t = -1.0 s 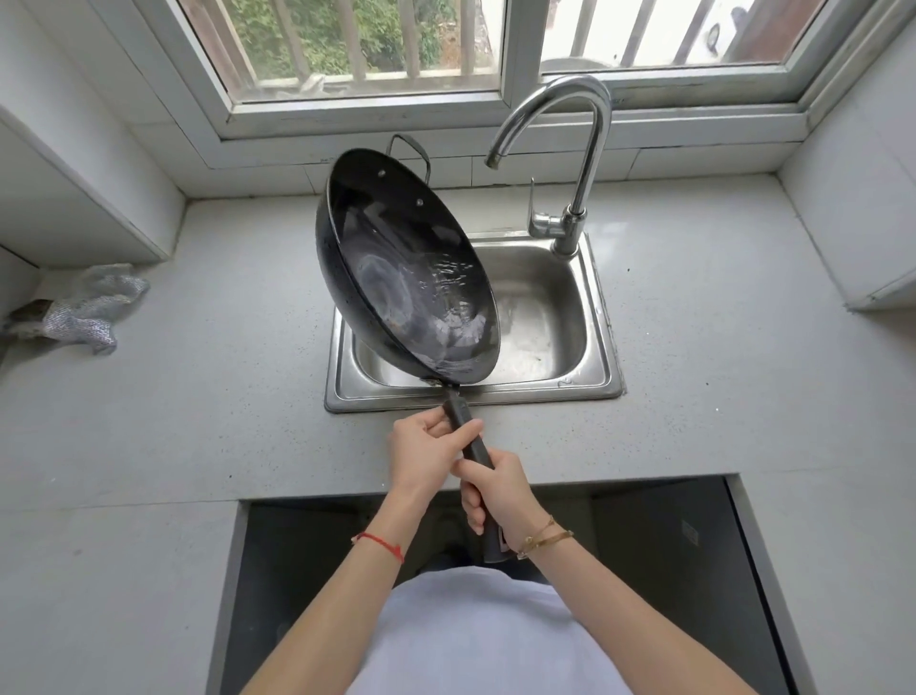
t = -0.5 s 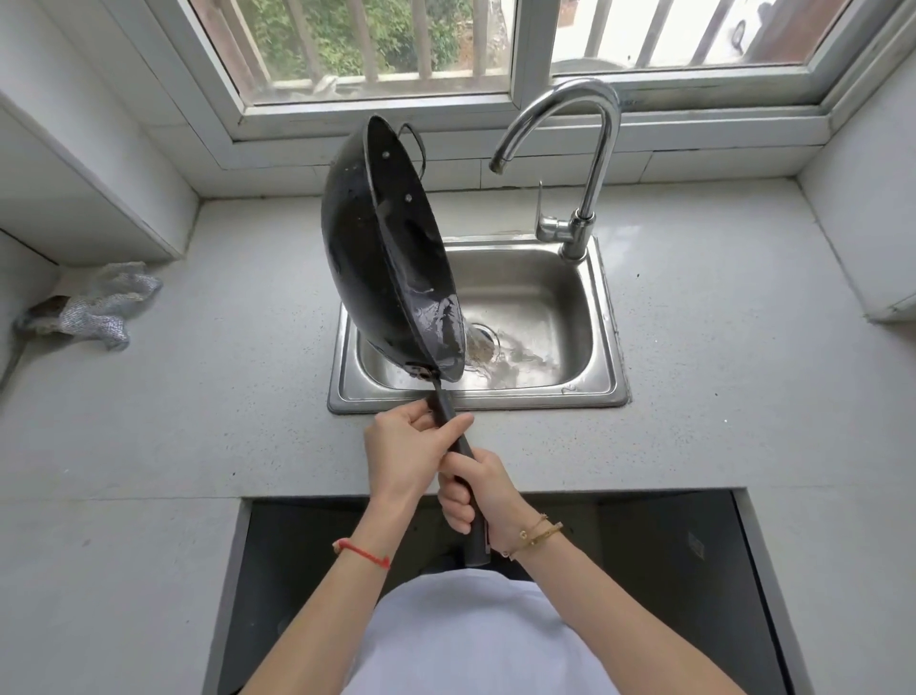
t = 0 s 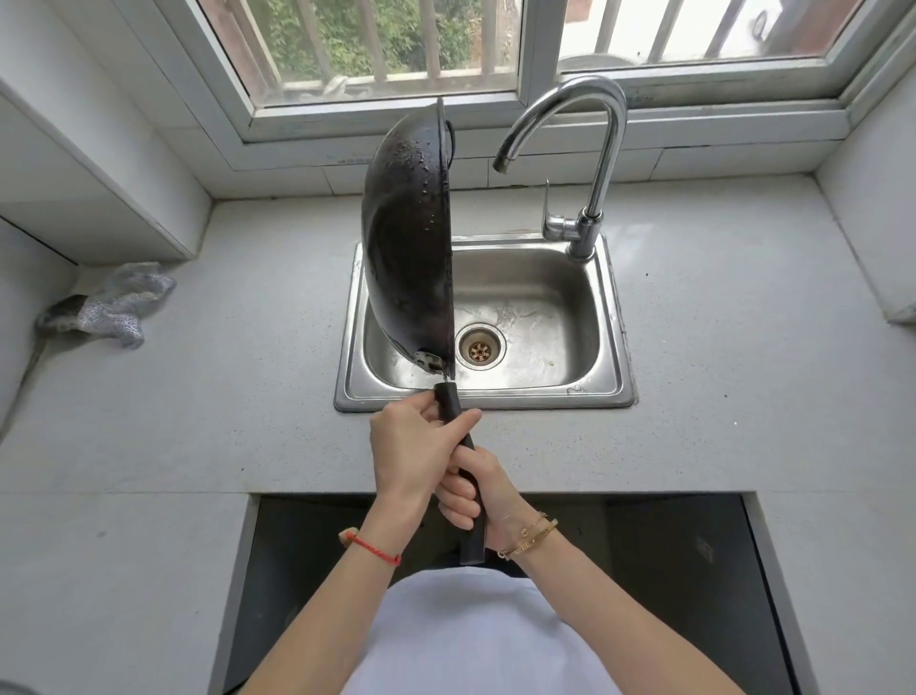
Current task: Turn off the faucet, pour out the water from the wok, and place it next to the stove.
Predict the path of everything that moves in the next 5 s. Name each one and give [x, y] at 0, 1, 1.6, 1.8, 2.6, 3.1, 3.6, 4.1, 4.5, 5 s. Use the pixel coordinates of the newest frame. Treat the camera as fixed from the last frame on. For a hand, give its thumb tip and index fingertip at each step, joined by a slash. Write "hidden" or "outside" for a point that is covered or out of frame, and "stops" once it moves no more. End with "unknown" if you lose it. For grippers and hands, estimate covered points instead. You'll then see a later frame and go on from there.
black wok with long handle: [411, 246] [420, 255] [421, 272] [413, 293] [364, 349] [308, 457] [585, 577] outside outside outside
left hand: [480, 407]/[464, 408] [492, 416]/[477, 407] [481, 426]/[463, 407] [481, 439]/[473, 423] [443, 501]/[447, 481] [380, 679]/[380, 638] outside outside outside outside
right hand: [437, 459]/[467, 487] [444, 463]/[466, 485] [455, 464]/[465, 483] [460, 471]/[470, 491] [426, 534]/[435, 563] outside outside outside outside outside

